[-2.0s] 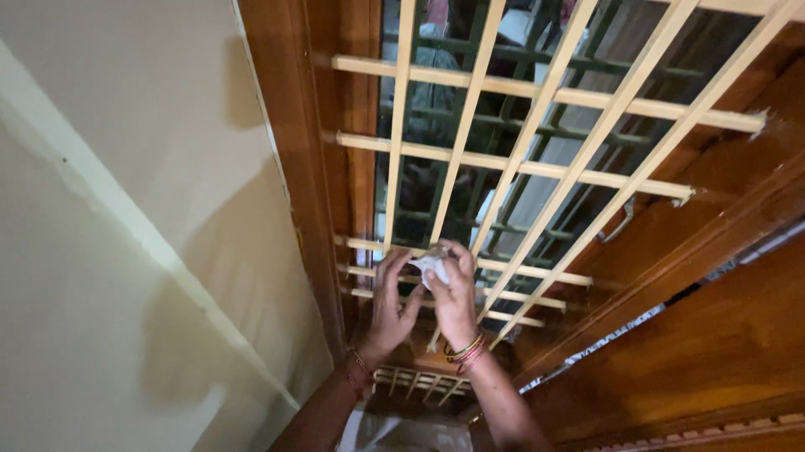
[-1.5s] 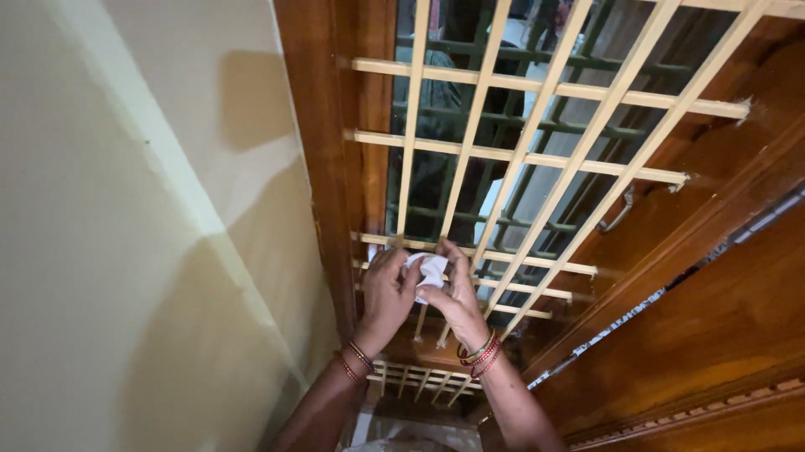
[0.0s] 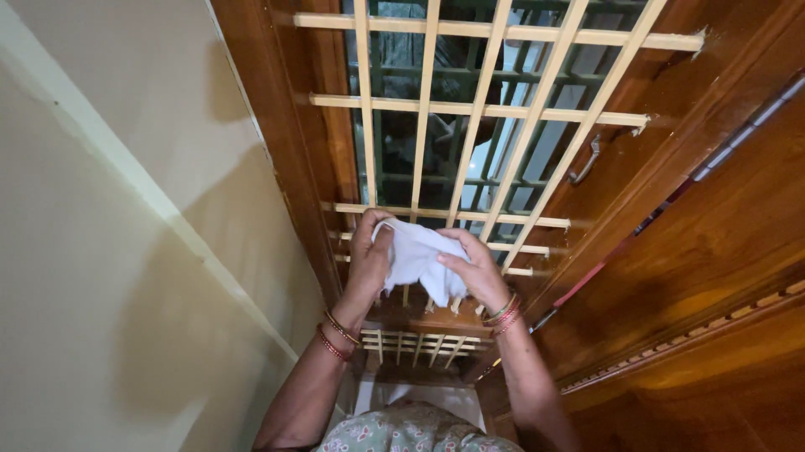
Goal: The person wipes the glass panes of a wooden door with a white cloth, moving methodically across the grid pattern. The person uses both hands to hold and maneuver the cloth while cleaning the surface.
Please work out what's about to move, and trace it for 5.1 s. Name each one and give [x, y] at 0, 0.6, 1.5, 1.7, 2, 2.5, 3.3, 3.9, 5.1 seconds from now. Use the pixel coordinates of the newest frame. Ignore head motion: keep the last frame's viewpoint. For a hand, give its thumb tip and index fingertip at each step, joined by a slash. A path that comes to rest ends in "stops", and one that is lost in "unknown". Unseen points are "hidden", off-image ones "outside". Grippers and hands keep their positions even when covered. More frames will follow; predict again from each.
white cloth: [420, 261] [470, 181] [476, 153] [471, 167] [461, 190] [493, 206] [530, 144] [503, 197] [578, 159]
left hand: [389, 225]/[393, 222] [433, 170]/[435, 158] [459, 170]/[462, 141] [456, 197]/[457, 166] [448, 213]/[449, 183] [472, 220]/[474, 204] [512, 155]/[517, 126] [489, 209]/[488, 206] [563, 183]/[564, 174]
right hand: [438, 257]/[436, 238] [502, 176]/[508, 162] [474, 158]/[479, 150] [470, 180]/[474, 175] [462, 196]/[468, 191] [502, 214]/[511, 204] [529, 148]/[531, 137] [501, 197]/[505, 187] [575, 167]/[577, 161]

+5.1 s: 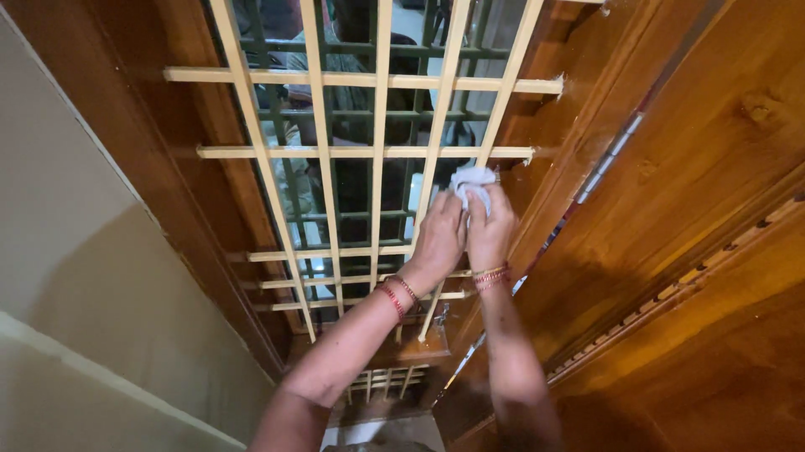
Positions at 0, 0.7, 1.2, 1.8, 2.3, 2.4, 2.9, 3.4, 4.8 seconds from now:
white cloth: [473, 186] [471, 182] [457, 224] [456, 251] [453, 256] [455, 255] [459, 257] [454, 262] [461, 221]
left hand: [463, 210]/[464, 201] [464, 207]/[463, 193] [448, 241]/[448, 231] [449, 297]/[447, 281] [434, 269]/[433, 257] [422, 260]/[419, 247] [405, 263]/[411, 251] [405, 271]/[410, 255] [413, 272]/[405, 236]
right hand: [472, 194]/[475, 188] [472, 190]/[474, 185] [458, 235]/[463, 230] [470, 259]/[469, 246] [459, 244]/[455, 231] [463, 246]/[459, 230] [467, 249]/[459, 247] [456, 259]/[460, 237] [477, 213]/[486, 204]

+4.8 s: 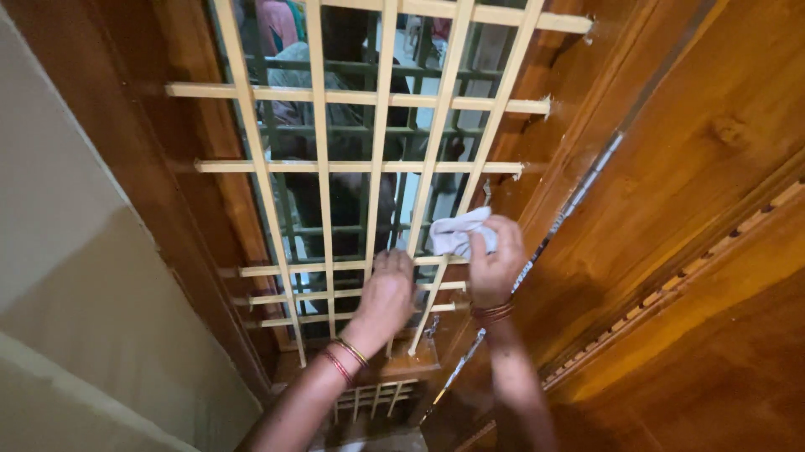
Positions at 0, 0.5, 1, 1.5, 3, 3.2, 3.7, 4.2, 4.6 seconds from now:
white cloth: [460, 235] [488, 151] [462, 234] [439, 265] [502, 150] [506, 149] [501, 201] [480, 186] [485, 205]
left hand: [411, 286]/[403, 249] [472, 196]/[481, 153] [448, 221]/[448, 193] [427, 226]/[433, 222] [488, 183]/[488, 134] [492, 165]/[494, 120] [465, 224]/[483, 197] [446, 212]/[461, 167] [444, 219]/[458, 174]
right hand: [477, 227]/[485, 218] [494, 164]/[504, 153] [461, 246]/[478, 239] [455, 270]/[473, 233] [500, 164]/[517, 137] [498, 162]/[515, 131] [524, 204]/[527, 188] [481, 183]/[479, 173] [506, 200]/[500, 175]

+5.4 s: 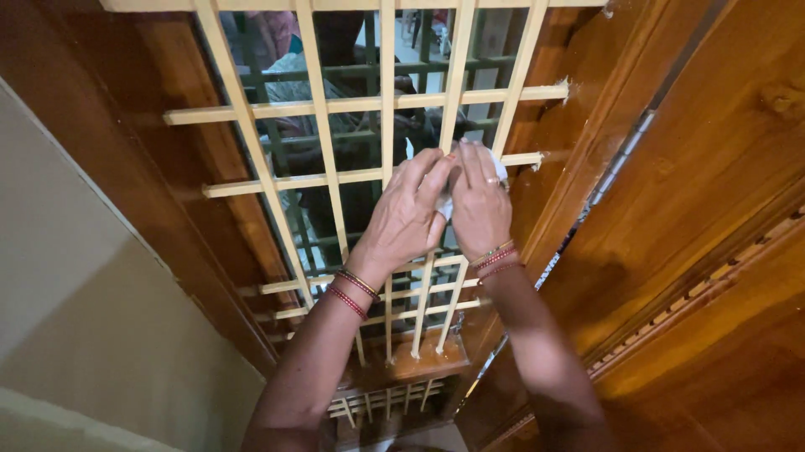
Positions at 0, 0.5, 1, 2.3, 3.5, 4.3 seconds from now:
white cloth: [475, 173] [476, 173] [473, 176] [433, 124] [425, 168] [402, 184]
left hand: [436, 208]/[449, 154] [440, 200]/[450, 160] [433, 200]/[439, 188] [397, 182]/[411, 151] [399, 201]/[406, 161] [385, 196]/[347, 141]
right hand: [460, 180]/[456, 151] [457, 178]/[453, 167] [469, 197]/[455, 154] [440, 143]/[431, 122] [435, 175]/[429, 161] [395, 202]/[388, 183]

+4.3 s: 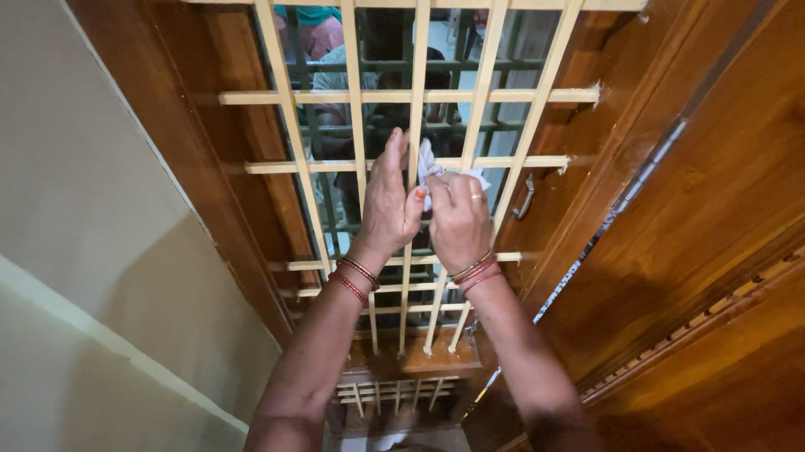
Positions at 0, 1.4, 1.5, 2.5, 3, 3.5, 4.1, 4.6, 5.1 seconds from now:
white cloth: [440, 176] [428, 124] [398, 107] [409, 153] [404, 103] [405, 160] [360, 113] [341, 136] [390, 152]
left hand: [424, 184]/[393, 130] [428, 196]/[389, 144] [425, 195]/[386, 146] [376, 191]/[375, 157] [370, 190]/[357, 155] [371, 192]/[360, 154] [374, 195]/[359, 162] [381, 195]/[345, 174] [377, 196]/[344, 168]
right hand: [433, 193]/[427, 174] [443, 146]/[435, 124] [427, 131]/[418, 104] [416, 164]/[401, 144] [418, 124]/[403, 102] [418, 167]/[403, 152] [394, 131]/[383, 111] [371, 144]/[353, 123] [416, 167]/[408, 151]

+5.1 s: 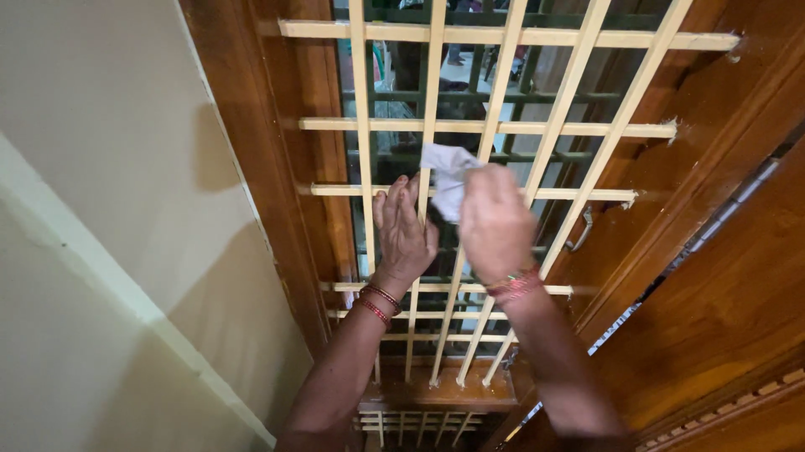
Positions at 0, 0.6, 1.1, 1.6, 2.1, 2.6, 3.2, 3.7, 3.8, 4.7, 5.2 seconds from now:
white cloth: [450, 177] [448, 193] [460, 190] [483, 199] [510, 196] [533, 202] [565, 212] [561, 193] [560, 189] [558, 187] [607, 188]
left hand: [427, 218]/[403, 189] [430, 214]/[407, 185] [433, 215]/[410, 182] [426, 218]/[412, 184] [425, 217]/[416, 181] [425, 217]/[419, 180] [429, 223]/[423, 183] [530, 190]/[512, 132] [527, 187]/[519, 125] [527, 196]/[534, 127] [527, 196]/[537, 126]
right hand: [474, 192]/[468, 177] [435, 220]/[441, 181] [438, 205]/[441, 168] [491, 221]/[507, 168] [492, 209]/[490, 169] [494, 200]/[492, 184] [552, 239]/[578, 192] [516, 188]/[519, 186] [520, 198]/[526, 182] [551, 223]/[551, 179] [594, 212]/[587, 180]

